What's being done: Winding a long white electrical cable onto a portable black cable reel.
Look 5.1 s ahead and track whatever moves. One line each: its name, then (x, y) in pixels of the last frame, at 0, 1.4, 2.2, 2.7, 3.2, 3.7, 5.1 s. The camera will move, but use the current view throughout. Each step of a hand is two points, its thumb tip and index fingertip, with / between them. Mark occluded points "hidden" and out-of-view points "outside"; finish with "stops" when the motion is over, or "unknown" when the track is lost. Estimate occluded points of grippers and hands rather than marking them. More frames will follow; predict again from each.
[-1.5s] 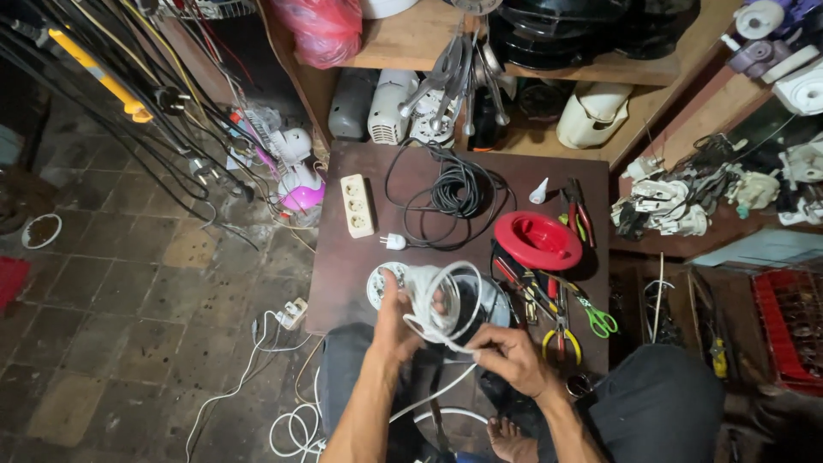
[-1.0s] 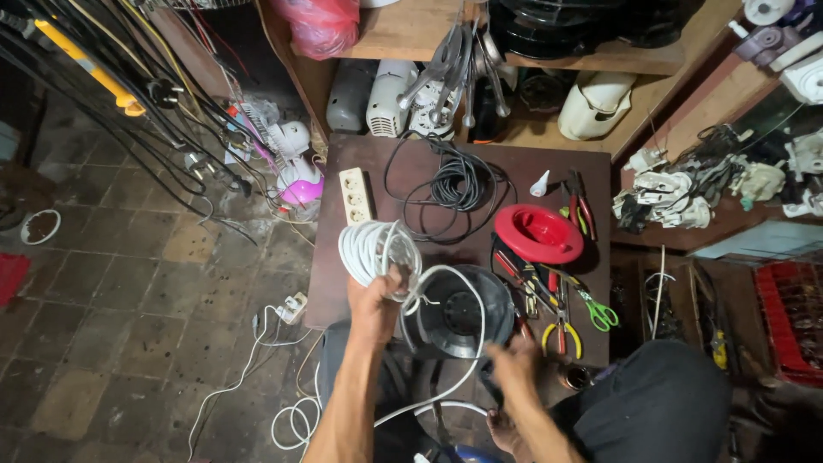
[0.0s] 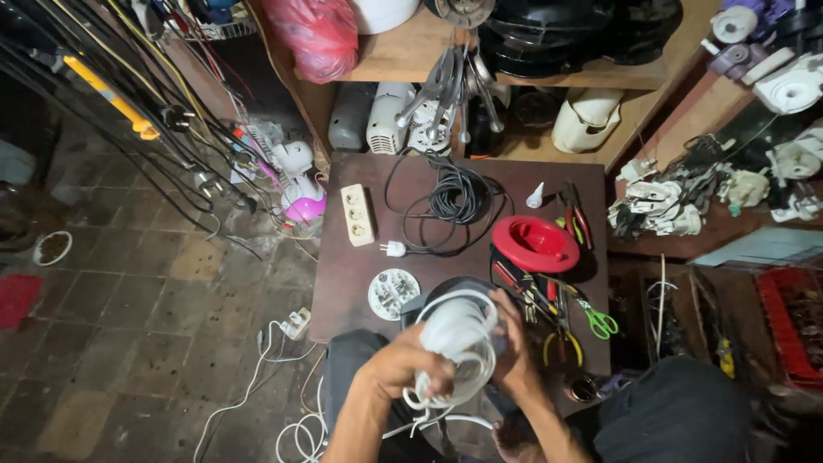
coiled white electrical cable: (455, 341) (443, 336) (334, 290) (209, 325) (413, 340) (433, 345) (329, 268)
left hand: (437, 375)/(465, 344) (441, 363)/(457, 336) (361, 300)/(358, 300) (259, 352)/(242, 339) (467, 373)/(444, 340) (481, 371)/(458, 352) (333, 274)/(324, 250)
right hand: (469, 346)/(489, 306) (463, 372)/(478, 303) (540, 388)/(541, 385) (474, 388)/(475, 379) (489, 409)/(479, 395) (495, 421)/(508, 416) (505, 426)/(513, 418)

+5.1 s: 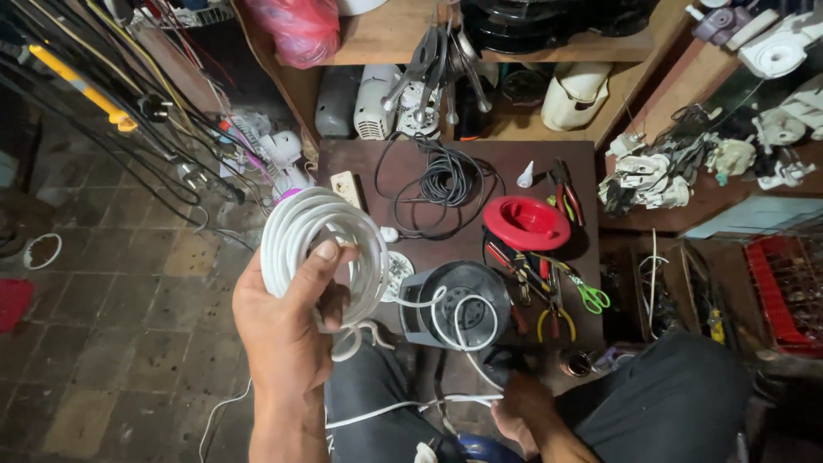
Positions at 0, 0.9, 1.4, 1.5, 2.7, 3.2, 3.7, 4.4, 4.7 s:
coiled white electrical cable: (323, 251) (306, 242) (345, 266) (347, 268) (361, 292) (395, 331) (400, 317) (374, 309) (417, 357)
left hand: (325, 250)/(316, 227) (296, 252)/(293, 231) (341, 275)/(339, 257) (343, 276)/(341, 257) (366, 293)/(359, 269) (379, 304)/(392, 308) (410, 325)/(410, 303) (396, 320)/(360, 292) (412, 337)/(422, 333)
right hand: (502, 405)/(509, 398) (495, 403)/(509, 389) (450, 356)/(448, 356) (451, 358)/(449, 362) (494, 381)/(502, 383) (471, 357)/(473, 357) (464, 361)/(483, 354) (498, 365)/(496, 376) (485, 359)/(497, 364)

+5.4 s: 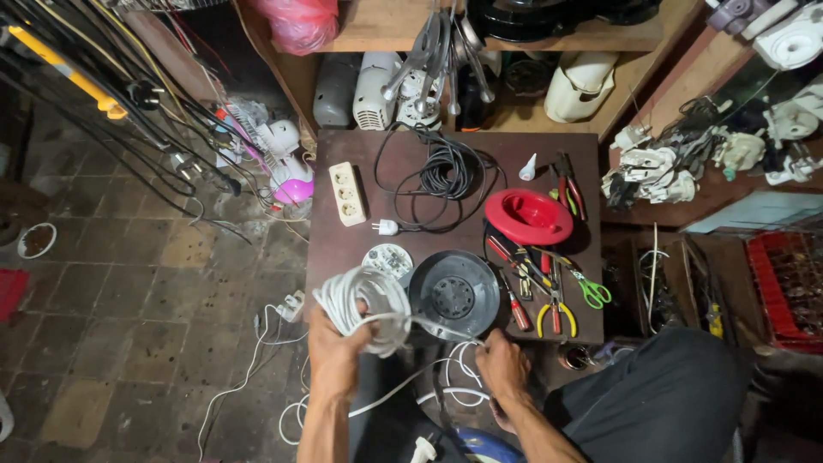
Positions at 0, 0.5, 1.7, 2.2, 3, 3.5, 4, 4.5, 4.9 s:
coiled white electrical cable: (364, 307) (377, 318) (365, 324) (386, 324) (385, 345) (396, 344) (243, 330) (333, 314) (357, 301)
left hand: (370, 328)/(349, 299) (370, 319)/(367, 295) (357, 313)/(351, 298) (381, 319)/(368, 306) (389, 351)/(369, 313) (381, 325)/(388, 327) (186, 336)/(199, 327) (322, 324)/(325, 311) (361, 301)/(361, 291)
right hand: (482, 350)/(489, 352) (480, 372)/(491, 365) (482, 348)/(491, 350) (406, 372)/(391, 324) (427, 318)/(417, 306) (437, 366)/(421, 370) (491, 345)/(491, 345) (491, 376)/(499, 370) (473, 351)/(479, 345)

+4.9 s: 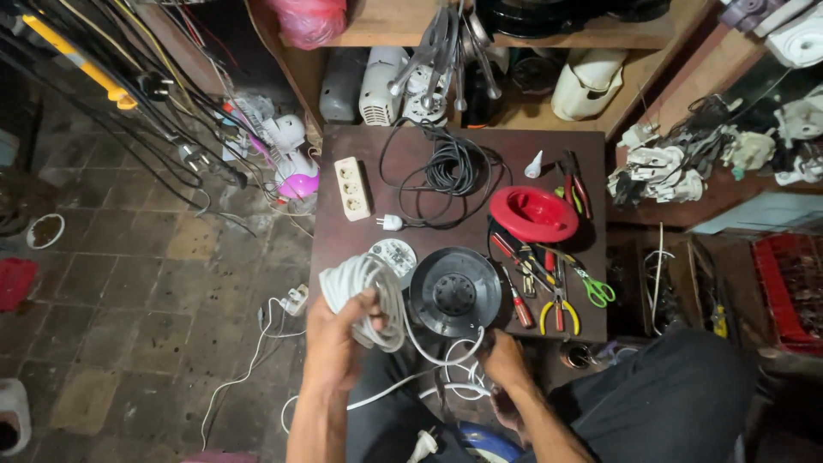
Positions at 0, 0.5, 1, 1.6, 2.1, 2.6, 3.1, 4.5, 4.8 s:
coiled white electrical cable: (364, 297) (385, 306) (387, 312) (374, 306) (296, 286) (313, 306) (362, 301) (193, 321) (288, 277)
left hand: (369, 297)/(369, 287) (396, 305)/(397, 292) (394, 328)/(398, 308) (378, 302)/(363, 291) (251, 308)/(251, 321) (254, 312)/(249, 330) (311, 309)/(309, 325) (145, 329)/(149, 317) (263, 288)/(254, 272)
right hand: (478, 350)/(484, 345) (500, 381)/(497, 379) (483, 343)/(491, 354) (497, 378)/(494, 393) (493, 391)/(496, 389) (490, 389)/(495, 383) (429, 371)/(426, 330) (475, 357)/(476, 365) (498, 390)/(508, 384)

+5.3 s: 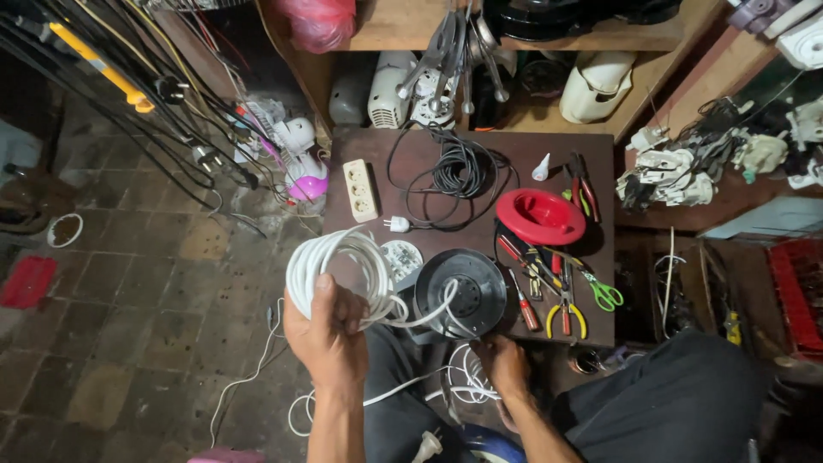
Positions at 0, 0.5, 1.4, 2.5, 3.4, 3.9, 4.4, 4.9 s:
coiled white electrical cable: (339, 277) (376, 281) (404, 329) (319, 292) (402, 319) (383, 330) (347, 312) (327, 303)
left hand: (323, 282)/(321, 270) (371, 280)/(364, 271) (412, 317)/(411, 314) (308, 290)/(305, 279) (380, 306)/(378, 314) (386, 347)/(382, 315) (389, 307)/(363, 290) (320, 306)/(313, 282)
right hand: (477, 347)/(483, 344) (479, 375)/(484, 371) (460, 358)/(464, 342) (485, 359)/(487, 359) (485, 339)/(487, 334) (512, 372)/(505, 378) (513, 376)/(507, 383) (514, 376)/(511, 375)

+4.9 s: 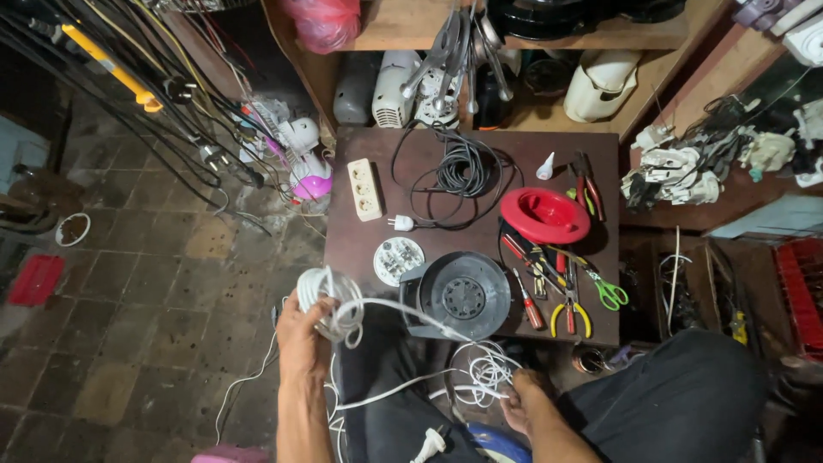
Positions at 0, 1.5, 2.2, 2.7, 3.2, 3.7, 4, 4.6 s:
coiled white electrical cable: (331, 304) (401, 349) (328, 286) (327, 289) (374, 300) (268, 356) (333, 308) (326, 277)
left hand: (324, 306)/(316, 283) (390, 381)/(406, 348) (343, 287)/(314, 276) (312, 291)/(291, 274) (351, 288)/(345, 266) (330, 360)/(315, 312) (325, 299)/(311, 276) (304, 278)/(282, 254)
right hand: (517, 376)/(514, 375) (475, 360)/(475, 360) (502, 385)/(497, 395) (473, 356)/(492, 351) (498, 383)/(492, 377) (482, 360)/(485, 368) (487, 380)/(488, 384) (476, 365)/(490, 355)

